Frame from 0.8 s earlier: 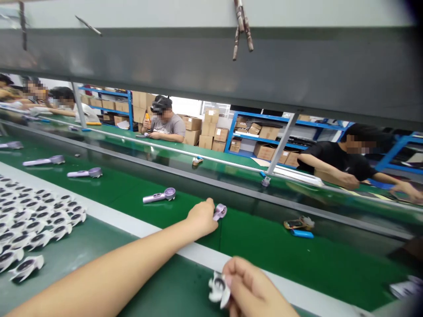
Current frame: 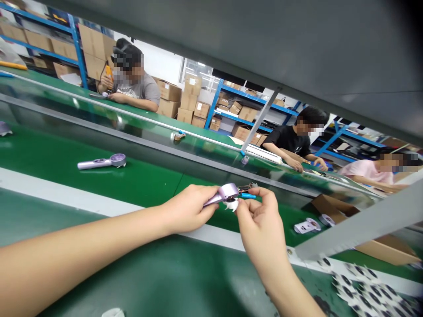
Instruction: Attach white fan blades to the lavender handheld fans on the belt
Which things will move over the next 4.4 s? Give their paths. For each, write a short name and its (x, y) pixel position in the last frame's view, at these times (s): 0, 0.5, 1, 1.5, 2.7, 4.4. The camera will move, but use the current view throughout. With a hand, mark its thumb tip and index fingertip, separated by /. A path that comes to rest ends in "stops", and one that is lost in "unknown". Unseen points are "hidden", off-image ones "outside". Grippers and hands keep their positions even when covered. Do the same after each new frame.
lavender handheld fan: (221, 195) (222, 200) (224, 200) (220, 202) (161, 181) (115, 154)
lavender handheld fan: (307, 226) (307, 226) (307, 226) (307, 226) (307, 226) (244, 202)
left hand: (216, 205)/(219, 209) (213, 209)/(225, 197) (210, 209)/(221, 192) (203, 219)/(216, 196) (192, 186)/(194, 164) (212, 208)/(205, 209)
right hand: (239, 200)/(247, 194) (238, 201)/(248, 197) (236, 204)/(248, 199) (237, 205)/(246, 202) (173, 300)/(156, 302) (181, 251)/(171, 245)

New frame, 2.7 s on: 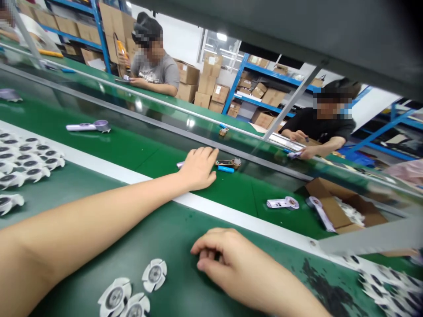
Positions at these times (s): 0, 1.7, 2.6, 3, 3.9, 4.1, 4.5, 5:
lavender handheld fan: (190, 164) (48, 108) stops
lavender handheld fan: (283, 203) (236, 190) (246, 181) (250, 182) (217, 167) (211, 166) (147, 144) (147, 144)
lavender handheld fan: (320, 212) (320, 212) (320, 212) (320, 212) (320, 212) (320, 212) (250, 180) (224, 174)
left hand: (215, 171)/(218, 150) (234, 193)/(227, 194) (244, 182)/(246, 174) (245, 178)/(252, 168) (211, 166)/(219, 156) (217, 175)/(214, 156) (243, 181)/(237, 174) (212, 175)/(205, 173)
right hand: (203, 262)/(189, 261) (206, 226)/(197, 220) (265, 186)/(273, 186) (269, 185)/(280, 185) (257, 218)/(252, 215) (259, 299)/(237, 282) outside/(209, 310) outside

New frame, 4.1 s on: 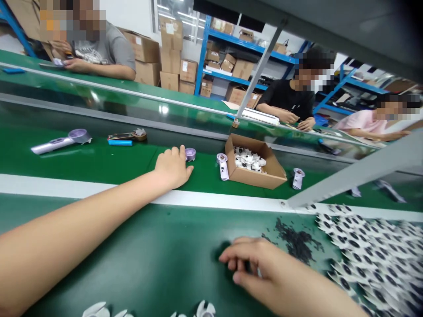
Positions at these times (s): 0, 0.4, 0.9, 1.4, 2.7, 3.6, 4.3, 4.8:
lavender handheld fan: (188, 155) (106, 147) (106, 147) (106, 147) (106, 147) (106, 147) (106, 147) hidden
lavender handheld fan: (223, 166) (223, 164) (192, 163) (186, 183) (234, 244) (202, 198) (57, 159) hidden
cardboard box of fan blades: (254, 162) (254, 162) (254, 162) (254, 162) (254, 162) (254, 162) (134, 180) hidden
white fan blade: (205, 310) (206, 311) (208, 312) (209, 313) (243, 263) (203, 206) hidden hidden
left hand: (192, 165)/(185, 146) (219, 165)/(212, 159) (188, 166)/(180, 165) (193, 193)/(177, 183) (199, 251)/(223, 227) (173, 201)/(190, 178) (0, 71)/outside (50, 146)/(82, 113)
right hand: (239, 272)/(218, 265) (214, 298)/(199, 295) (211, 314)/(202, 304) (224, 304)/outside (248, 258)/(258, 252) (233, 218)/(228, 218) (180, 217)/(193, 226) (169, 287)/(153, 267)

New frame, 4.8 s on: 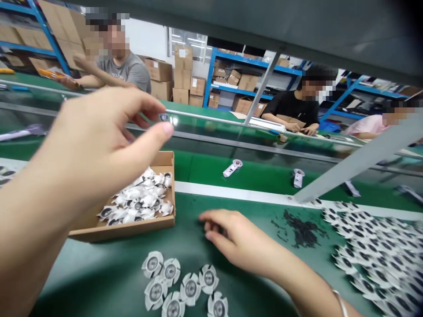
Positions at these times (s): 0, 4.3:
lavender handheld fan: (298, 178) (252, 166)
left hand: (175, 137)/(174, 124) (242, 171)/(235, 165)
right hand: (207, 235)/(194, 224) (236, 238)/(237, 244)

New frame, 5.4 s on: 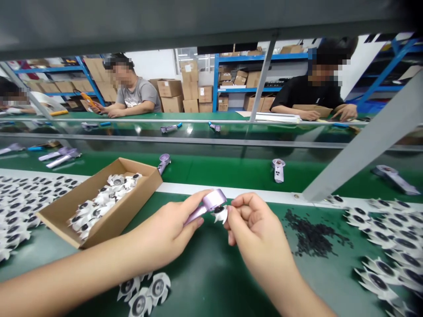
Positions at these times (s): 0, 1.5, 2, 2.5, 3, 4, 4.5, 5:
lavender handheld fan: (207, 204) (209, 179) (184, 174) (148, 155) stops
lavender handheld fan: (278, 170) (278, 170) (278, 170) (239, 161) (216, 192) (227, 208) (216, 163) (198, 166)
white fan blade: (221, 214) (220, 182) hidden hidden hidden hidden hidden hidden
white fan blade: (159, 287) (159, 287) (153, 296) (222, 212) (238, 202) (240, 215) (221, 165) hidden
left hand: (200, 217)/(216, 195) (204, 188)/(211, 168) (213, 171)/(206, 163) (236, 168)/(231, 163) (217, 202)/(220, 197) (213, 222)/(222, 201) (214, 170)/(208, 165) (227, 165)/(221, 154)
right hand: (227, 206)/(233, 209) (207, 223)/(205, 225) (166, 282)/(158, 284) (232, 210)/(228, 215) (245, 194)/(249, 197) (246, 198)/(253, 195) (169, 299)/(160, 295) (153, 300)/(152, 296)

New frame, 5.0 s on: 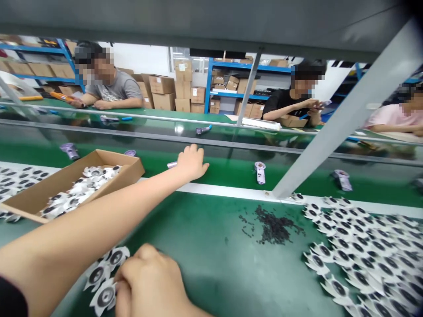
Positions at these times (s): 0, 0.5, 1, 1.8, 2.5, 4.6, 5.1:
lavender handheld fan: (180, 163) (171, 159) (171, 159) (171, 159) (171, 159) (171, 159) hidden
lavender handheld fan: (260, 172) (261, 166) (227, 156) (202, 180) (209, 189) (149, 153) (149, 153)
lavender handheld fan: (343, 180) (343, 180) (343, 180) (343, 180) (343, 180) (343, 180) (266, 163)
white fan blade: (105, 297) (160, 243) (201, 204) (212, 190) (217, 196) hidden hidden
left hand: (208, 164)/(203, 153) (256, 171)/(250, 168) (226, 171)/(220, 172) (197, 198)/(201, 190) (193, 206)/(204, 191) (188, 199)/(182, 172) (263, 167)/(257, 164)
right hand: (122, 288)/(121, 285) (189, 263)/(187, 258) (207, 205)/(204, 201) (221, 188)/(227, 185) (223, 192)/(227, 186) unknown

